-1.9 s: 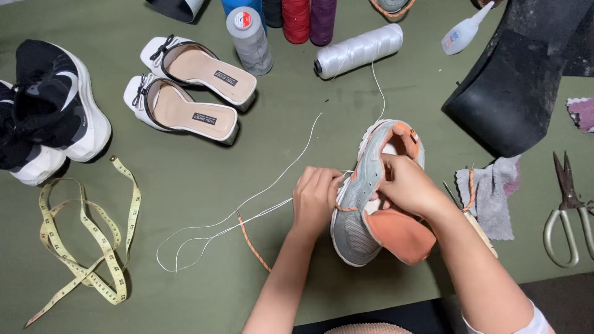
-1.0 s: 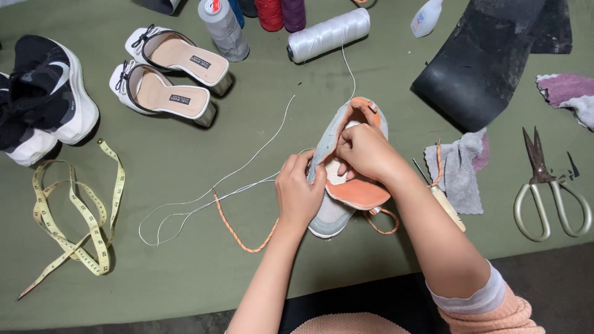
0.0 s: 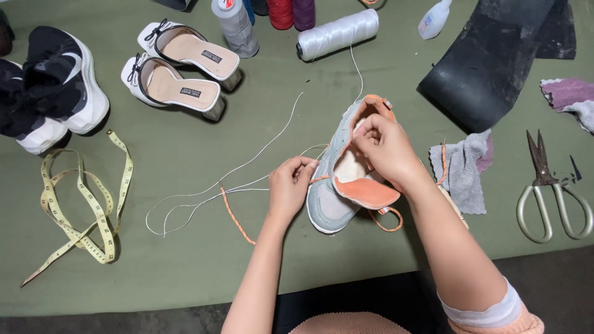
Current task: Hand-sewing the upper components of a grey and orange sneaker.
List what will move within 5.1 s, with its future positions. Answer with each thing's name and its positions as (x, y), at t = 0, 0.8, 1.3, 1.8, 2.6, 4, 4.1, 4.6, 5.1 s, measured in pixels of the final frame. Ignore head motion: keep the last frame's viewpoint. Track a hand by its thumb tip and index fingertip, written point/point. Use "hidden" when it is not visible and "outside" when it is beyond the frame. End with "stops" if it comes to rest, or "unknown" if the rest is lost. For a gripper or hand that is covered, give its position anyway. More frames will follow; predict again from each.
grey and orange sneaker: (349, 165) (351, 166) (360, 175) (355, 178) (350, 177) stops
length of white thread: (215, 197) (218, 195) (217, 195) (216, 195) (214, 197) (233, 191) (236, 190) (275, 193) (268, 194)
left hand: (314, 166)/(317, 165) (307, 160)/(313, 162) (306, 157)/(309, 165) (300, 155)/(302, 163) (295, 154)/(298, 163) (292, 154)/(297, 161) (292, 153)/(297, 160) (206, 238)/(217, 224) (139, 244)/(122, 230)
right hand: (358, 140)/(358, 140) (352, 147)/(353, 150) (361, 160)/(367, 169) (348, 169)/(367, 175) (370, 161)/(399, 176) (500, 237)/(477, 245) (508, 213)/(479, 222) (535, 73)/(507, 94) (472, 138)/(475, 133)

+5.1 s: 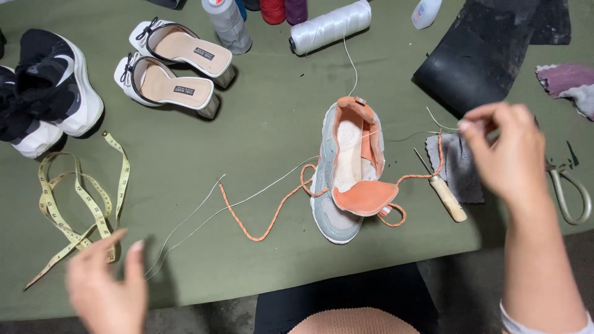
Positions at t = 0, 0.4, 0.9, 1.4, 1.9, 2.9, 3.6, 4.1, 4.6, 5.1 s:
grey and orange sneaker: (347, 171) (347, 171) (351, 169) (332, 175) stops
length of white thread: (265, 189) (235, 213) stops
wooden-handled awl: (444, 192) (434, 182) (396, 174) (343, 185) (327, 172) (322, 173) (320, 173) (320, 171) hidden hidden
left hand: (138, 244)/(120, 230) (291, 229)/(282, 240) (341, 173)/(310, 162) (298, 164)/(309, 166) (303, 172)/(304, 163) (304, 170)/(304, 168) stops
right hand: (467, 127)/(470, 122) (431, 183)/(434, 179) (388, 179)/(381, 153) (352, 198)/(344, 191) (349, 193)/(344, 183) (347, 198)/(336, 175) (340, 196)/(331, 176) stops

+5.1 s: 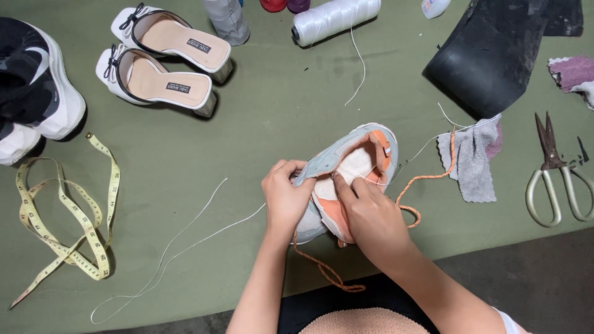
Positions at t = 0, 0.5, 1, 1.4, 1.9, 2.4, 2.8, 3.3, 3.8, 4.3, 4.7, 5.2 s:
grey and orange sneaker: (340, 180) (350, 179) (376, 202) (371, 194) (350, 181) (355, 184) (379, 201) (381, 201) (373, 195) (347, 182) stops
left hand: (313, 176)/(310, 170) (313, 184)/(314, 174) (359, 220)/(364, 210) (346, 210)/(348, 199) (318, 170)/(320, 165) (322, 187)/(321, 170) (345, 208)/(353, 194) (351, 209)/(356, 199) (338, 206)/(344, 189) (319, 177)/(318, 173) (320, 170)/(318, 172) (318, 170)/(317, 172)
right hand: (351, 198)/(340, 177) (348, 198)/(343, 190) (367, 233)/(367, 230) (363, 229)/(375, 233) (348, 198)/(348, 177) (356, 197)/(351, 187) (356, 246)/(377, 237) (364, 238)/(371, 240) (357, 239)/(360, 239) (345, 193)/(344, 182) (357, 203)/(348, 186) (355, 200)/(347, 184)

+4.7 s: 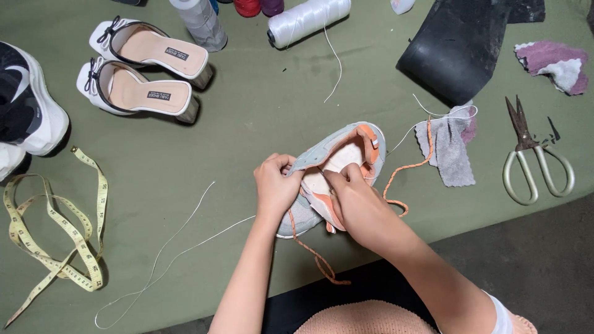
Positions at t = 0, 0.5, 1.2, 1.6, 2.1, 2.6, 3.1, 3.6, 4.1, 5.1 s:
grey and orange sneaker: (329, 174) (330, 176) (332, 175) (331, 176) (332, 176) (332, 176) (332, 176) (338, 175) (355, 187) (331, 175)
left hand: (303, 167)/(301, 170) (301, 167)/(300, 169) (300, 169)/(301, 170) (302, 170)/(301, 169) (301, 169)/(301, 169) (300, 171)/(302, 169) (300, 172)/(302, 168) (304, 185)/(305, 163) (327, 213)/(329, 203) (301, 175)/(301, 163)
right hand: (339, 195)/(330, 180) (337, 193)/(328, 179) (340, 196)/(331, 179) (338, 194)/(328, 177) (338, 193)/(330, 177) (339, 192)/(330, 180) (340, 193)/(331, 180) (341, 192)/(330, 178) (359, 227)/(361, 229) (334, 196)/(328, 178)

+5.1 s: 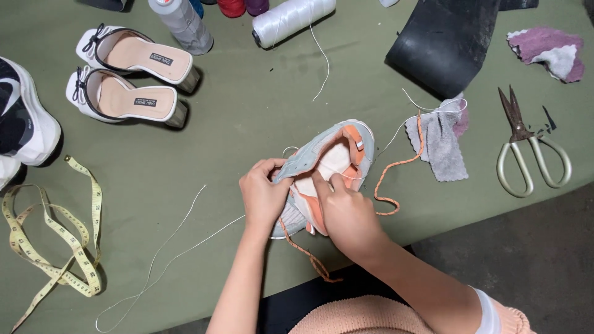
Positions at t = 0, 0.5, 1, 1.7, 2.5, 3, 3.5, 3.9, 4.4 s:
grey and orange sneaker: (322, 174) (325, 169) (320, 168) (321, 165) (334, 173) (349, 176) (314, 163) (309, 161) (311, 158)
left hand: (292, 176)/(292, 164) (294, 177)/(296, 171) (283, 180)/(294, 165) (284, 180)/(294, 165) (316, 200)/(303, 171) (316, 202)/(318, 180) (284, 173)/(283, 159) (281, 171)/(279, 161) (281, 171)/(276, 161)
right hand: (326, 196)/(320, 177) (318, 189)/(324, 190) (319, 194)/(318, 192) (324, 177)/(317, 183) (330, 201)/(332, 205) (334, 205)/(337, 213) (312, 179)/(311, 176) (307, 170)/(305, 168) (304, 181)/(299, 172)

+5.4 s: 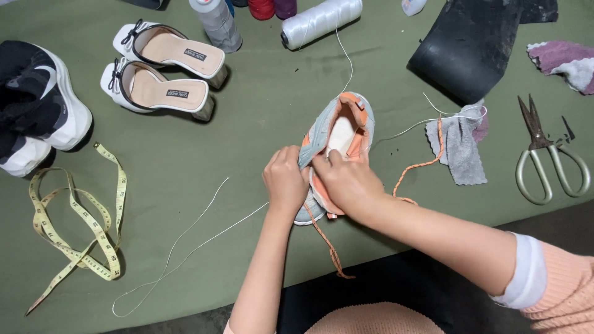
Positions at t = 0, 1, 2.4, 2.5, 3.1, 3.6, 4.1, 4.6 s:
grey and orange sneaker: (332, 156) (374, 160) (358, 171) (360, 171) (354, 169) (352, 168) (343, 156) (342, 155)
length of white thread: (241, 220) (241, 220) (247, 213) (248, 212) (242, 216) (236, 218) (231, 221) (224, 224)
left hand: (304, 169)/(299, 158) (346, 183)/(345, 169) (331, 156)/(334, 152) (334, 155)/(337, 152) (332, 151)/(332, 147) (326, 155)/(327, 150) (317, 143)/(317, 142) (317, 137)/(321, 134)
right hand: (329, 178)/(325, 170) (370, 203)/(373, 208) (357, 195)/(361, 199) (358, 194)/(364, 199) (354, 192)/(360, 196) (349, 187)/(355, 195) (337, 179)/(346, 185) (339, 182)/(348, 188)

